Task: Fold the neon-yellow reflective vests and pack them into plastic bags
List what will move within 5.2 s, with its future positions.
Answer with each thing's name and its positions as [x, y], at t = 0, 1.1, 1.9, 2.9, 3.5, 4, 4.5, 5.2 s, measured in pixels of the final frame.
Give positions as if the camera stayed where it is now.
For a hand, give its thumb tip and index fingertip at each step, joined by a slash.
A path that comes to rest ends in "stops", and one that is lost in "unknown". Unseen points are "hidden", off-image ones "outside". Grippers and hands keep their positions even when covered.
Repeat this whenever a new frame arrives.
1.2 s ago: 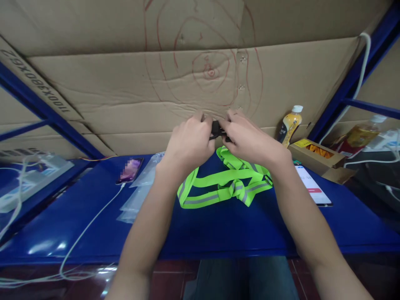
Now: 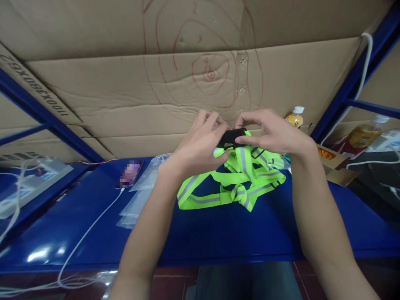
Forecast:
neon-yellow reflective strap vest: [233, 173] [230, 167] [230, 168] [230, 158] [232, 147] [232, 150] [230, 157] [229, 155]
left hand: [226, 148]/[230, 138] [229, 131]/[224, 131] [222, 119]/[223, 145] [223, 135]/[219, 139] [224, 134]/[222, 127] [226, 145]/[224, 143] [223, 137]/[221, 132] [227, 147]/[225, 138]
right hand: [231, 142]/[239, 137] [233, 134]/[245, 138] [233, 147]/[250, 150] [230, 142]/[242, 142] [240, 133]/[244, 133] [237, 139]/[240, 136] [230, 139]/[222, 137] [229, 144]/[237, 146]

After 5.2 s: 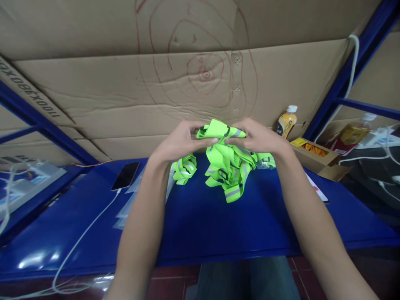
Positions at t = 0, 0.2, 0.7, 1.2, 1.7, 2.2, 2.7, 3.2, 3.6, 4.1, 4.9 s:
neon-yellow reflective strap vest: [225, 154] [224, 152] [221, 145] [226, 144] [218, 144] [226, 169] [224, 160] [226, 166] [230, 167] [230, 180] [229, 179]
left hand: [223, 146]/[221, 137] [214, 120]/[218, 135] [218, 140]/[217, 129] [226, 140]/[223, 124] [217, 130]/[212, 124] [218, 151]/[222, 152] [224, 159]/[223, 150] [230, 170]/[225, 156] [233, 170]/[229, 155] [216, 162]/[232, 175] [228, 184]/[227, 167]
right hand: [225, 143]/[233, 144] [227, 140]/[225, 142] [223, 145]/[212, 122] [222, 149]/[231, 140] [220, 136]/[224, 115] [217, 183]/[215, 168] [233, 167]/[226, 151] [229, 180]/[227, 160] [227, 178]/[237, 176] [227, 179]/[227, 173] [229, 187]/[229, 180]

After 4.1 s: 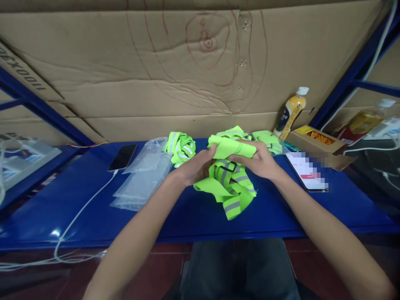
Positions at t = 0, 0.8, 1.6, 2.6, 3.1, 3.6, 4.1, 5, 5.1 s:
neon-yellow reflective strap vest: [229, 163] [229, 163] [221, 162] [224, 166] [223, 166] [230, 156] [233, 156] [229, 154] [229, 154]
left hand: [215, 141]/[232, 159] [227, 167]/[227, 150] [229, 171]/[227, 156] [212, 148]/[224, 147] [210, 145]/[228, 138] [209, 142]/[214, 143] [240, 166]/[228, 150] [236, 166]/[223, 148] [238, 168]/[224, 147]
right hand: [226, 161]/[226, 155] [228, 171]/[228, 164] [234, 171]/[221, 144] [221, 168]/[218, 154] [223, 169]/[217, 153] [227, 163]/[228, 147] [231, 151]/[233, 142] [223, 162]/[228, 141] [225, 159]/[227, 140]

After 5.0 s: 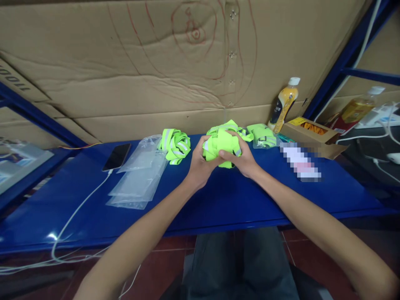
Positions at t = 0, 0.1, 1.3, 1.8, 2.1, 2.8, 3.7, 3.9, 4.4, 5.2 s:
neon-yellow reflective strap vest: [222, 147] [221, 147] [220, 152] [231, 161] [233, 163] [223, 161] [215, 156] [216, 155] [219, 162] [227, 155]
left hand: [229, 158]/[216, 141] [231, 161]/[217, 141] [232, 159]/[217, 139] [233, 175]/[234, 149] [234, 175]/[242, 149] [224, 148]/[228, 142] [214, 145]/[212, 156] [213, 145]/[211, 157] [212, 149]/[215, 154] [219, 145]/[223, 147]
right hand: [215, 155]/[221, 134] [217, 151]/[220, 133] [216, 178]/[214, 130] [230, 181]/[223, 166] [231, 183]/[224, 167] [226, 167]/[215, 154] [206, 162]/[212, 139] [207, 156]/[214, 141] [212, 153]/[220, 159] [232, 137]/[231, 148]

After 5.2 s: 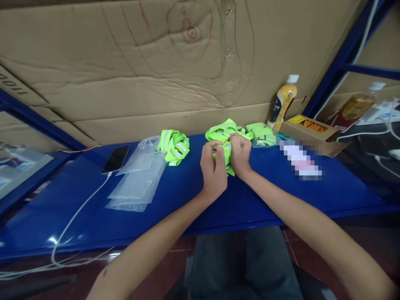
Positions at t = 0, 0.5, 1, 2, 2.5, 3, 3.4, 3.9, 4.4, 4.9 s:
neon-yellow reflective strap vest: [226, 155] [221, 160] [208, 140] [220, 163] [222, 162] [226, 141] [220, 143] [217, 143] [220, 143] [216, 145]
left hand: [217, 145]/[222, 147] [226, 143]/[228, 151] [219, 141]/[204, 131] [221, 163]/[227, 147] [211, 159]/[224, 133] [233, 150]/[219, 135] [233, 152]/[216, 136] [229, 150]/[213, 135] stops
right hand: [231, 136]/[230, 147] [230, 142]/[226, 147] [225, 135]/[230, 110] [211, 158]/[211, 151] [213, 160]/[209, 150] [219, 140]/[226, 133] [229, 128]/[219, 132] [217, 139]/[214, 128] [220, 136]/[217, 129] [222, 135]/[217, 132]

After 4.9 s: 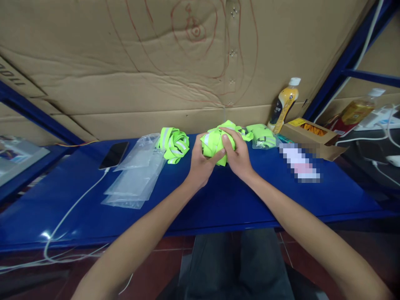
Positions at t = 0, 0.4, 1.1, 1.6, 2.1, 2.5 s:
neon-yellow reflective strap vest: [217, 145] [220, 145] [224, 148] [228, 142] [228, 142] [235, 137]
clear plastic bag: [139, 152] [139, 152] [139, 152] [139, 152] [147, 141] [197, 144]
left hand: [228, 151]/[212, 138] [230, 153]/[213, 136] [231, 157]/[219, 138] [164, 122]/[156, 125] [163, 123]/[146, 112] [212, 161]/[203, 115]
right hand: [223, 136]/[217, 132] [224, 133]/[221, 129] [223, 136]/[222, 136] [227, 131]/[228, 133] [227, 131]/[227, 133] [234, 125]/[231, 127]

